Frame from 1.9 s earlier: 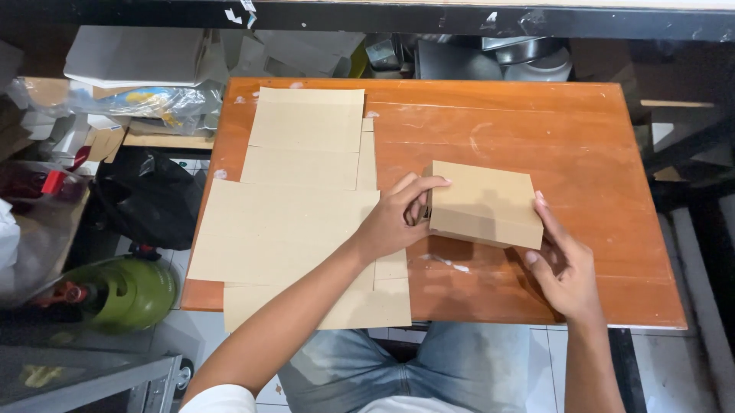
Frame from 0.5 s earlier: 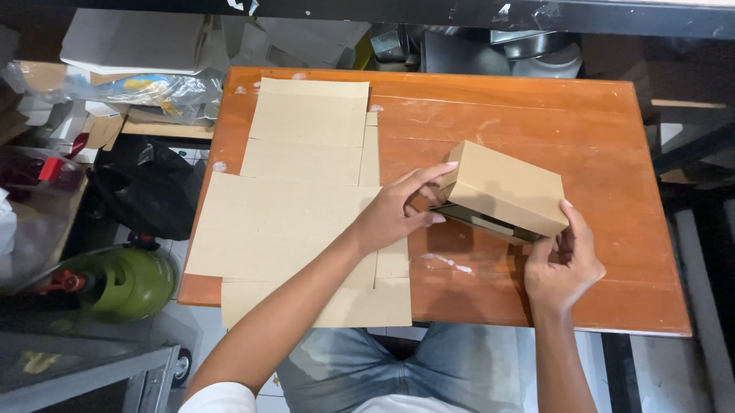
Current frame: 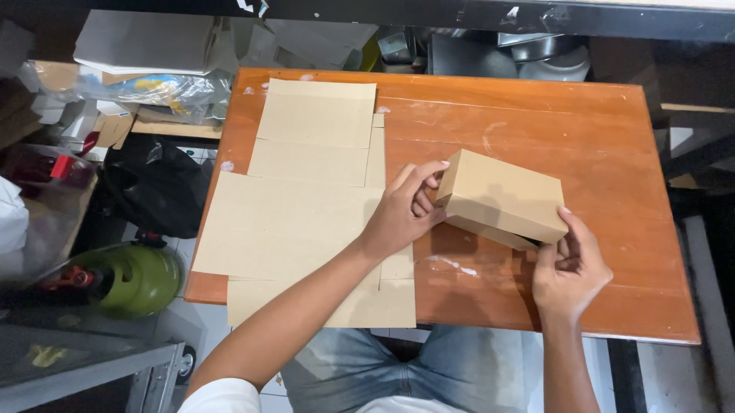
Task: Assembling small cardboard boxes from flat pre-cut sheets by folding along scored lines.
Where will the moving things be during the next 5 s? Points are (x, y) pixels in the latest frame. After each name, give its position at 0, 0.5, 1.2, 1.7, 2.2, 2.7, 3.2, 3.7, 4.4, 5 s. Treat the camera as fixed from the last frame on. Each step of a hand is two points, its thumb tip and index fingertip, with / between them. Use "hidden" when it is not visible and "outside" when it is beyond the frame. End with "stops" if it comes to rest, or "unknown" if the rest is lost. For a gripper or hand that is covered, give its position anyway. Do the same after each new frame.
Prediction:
small brown cardboard box: (502, 200) (499, 196) (494, 196) (492, 197) (493, 197) (486, 192) (489, 191) (488, 191) (485, 184) (491, 183)
left hand: (448, 213)/(447, 170) (439, 206)/(447, 174) (407, 186)/(452, 180) (429, 236)/(447, 195) (439, 216)/(448, 183) (433, 202)/(442, 174) (433, 200)/(440, 177) (431, 195)/(443, 175) (435, 206)/(436, 166) (437, 209)/(438, 170)
right hand: (554, 237)/(562, 213) (551, 242)/(557, 213) (552, 240)/(556, 212) (549, 237)/(557, 212) (541, 233)/(555, 209) (529, 250)/(543, 212) (527, 240)/(547, 214) (523, 242)/(540, 218) (532, 237)/(546, 212) (529, 235)/(547, 209)

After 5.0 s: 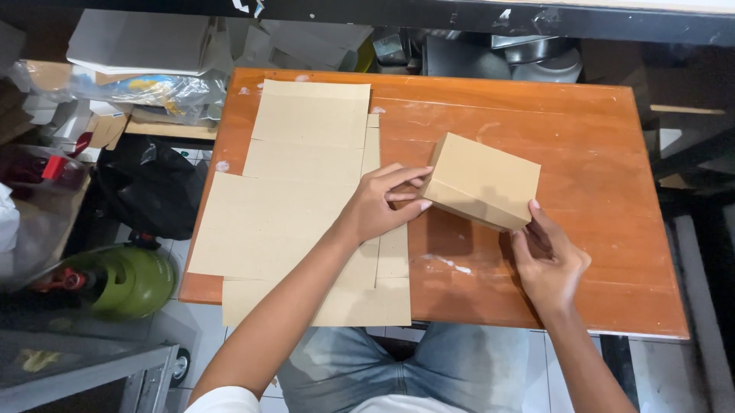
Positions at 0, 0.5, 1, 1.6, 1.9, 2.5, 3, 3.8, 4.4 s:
left hand: (428, 207)/(430, 168) (430, 211)/(432, 161) (428, 197)/(431, 164) (429, 207)/(431, 174) (434, 204)/(435, 176) (429, 213)/(426, 160) (420, 195)/(422, 171) (435, 202)/(429, 179) (429, 193)/(429, 181)
right hand: (519, 232)/(536, 206) (518, 229)/(533, 204) (518, 227)/(530, 203) (525, 226)/(538, 201) (521, 226)/(534, 202) (528, 218)/(536, 197) (524, 217)/(533, 195) (522, 218)/(534, 192) (512, 213)/(525, 196)

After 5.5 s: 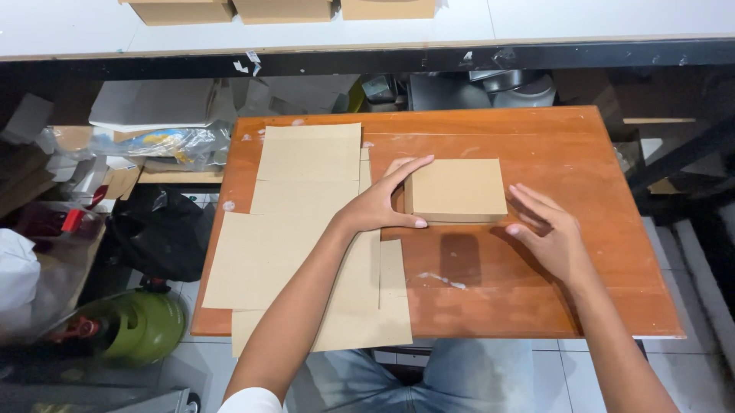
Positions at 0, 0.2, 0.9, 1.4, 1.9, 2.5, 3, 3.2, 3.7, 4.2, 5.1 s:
left hand: (428, 233)/(432, 158) (433, 236)/(437, 158) (436, 229)/(436, 163) (439, 231)/(438, 168) (442, 239)/(434, 149) (423, 172)/(431, 165) (416, 174)/(414, 161) (421, 182)/(415, 163) (429, 212)/(426, 173) (434, 234)/(433, 170) (435, 236)/(436, 172)
right hand: (504, 230)/(513, 189) (553, 191)/(524, 152) (475, 241)/(475, 156) (464, 237)/(478, 141) (509, 182)/(489, 148) (473, 193)/(494, 148) (435, 222)/(445, 191) (430, 228)/(448, 185) (454, 227)/(463, 200) (490, 214)/(496, 178) (510, 214)/(509, 200)

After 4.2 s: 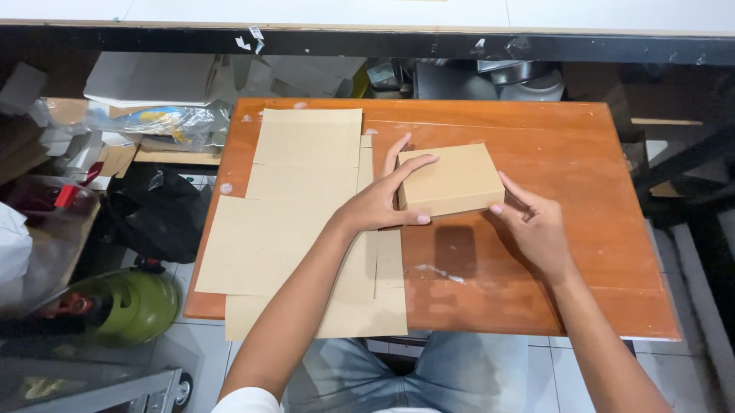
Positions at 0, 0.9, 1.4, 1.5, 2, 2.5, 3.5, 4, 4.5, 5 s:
left hand: (434, 227)/(435, 161) (434, 229)/(438, 163) (428, 224)/(414, 144) (418, 229)/(411, 149) (400, 205)/(406, 174) (395, 195)/(392, 163) (404, 198)/(386, 174) (390, 196)/(385, 176) (400, 210)/(393, 194) (409, 215)/(395, 195)
right hand: (491, 209)/(499, 172) (511, 209)/(511, 196) (498, 209)/(502, 195) (497, 209)/(501, 193) (488, 207)/(491, 193) (485, 213)/(487, 197) (487, 211)/(491, 196) (488, 205)/(492, 192) (483, 210)/(489, 195) (490, 201)/(494, 186)

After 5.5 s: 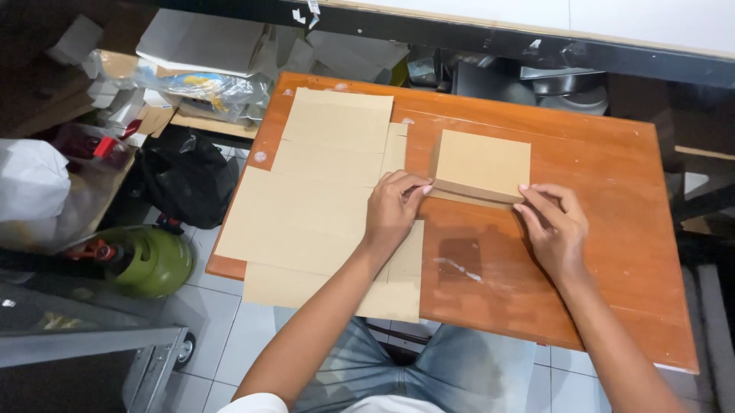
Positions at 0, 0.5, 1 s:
left hand: (429, 189)/(432, 183) (439, 199)/(430, 193) (478, 226)/(466, 118)
right hand: (518, 202)/(524, 188) (522, 209)/(539, 181) (511, 232)/(557, 128)

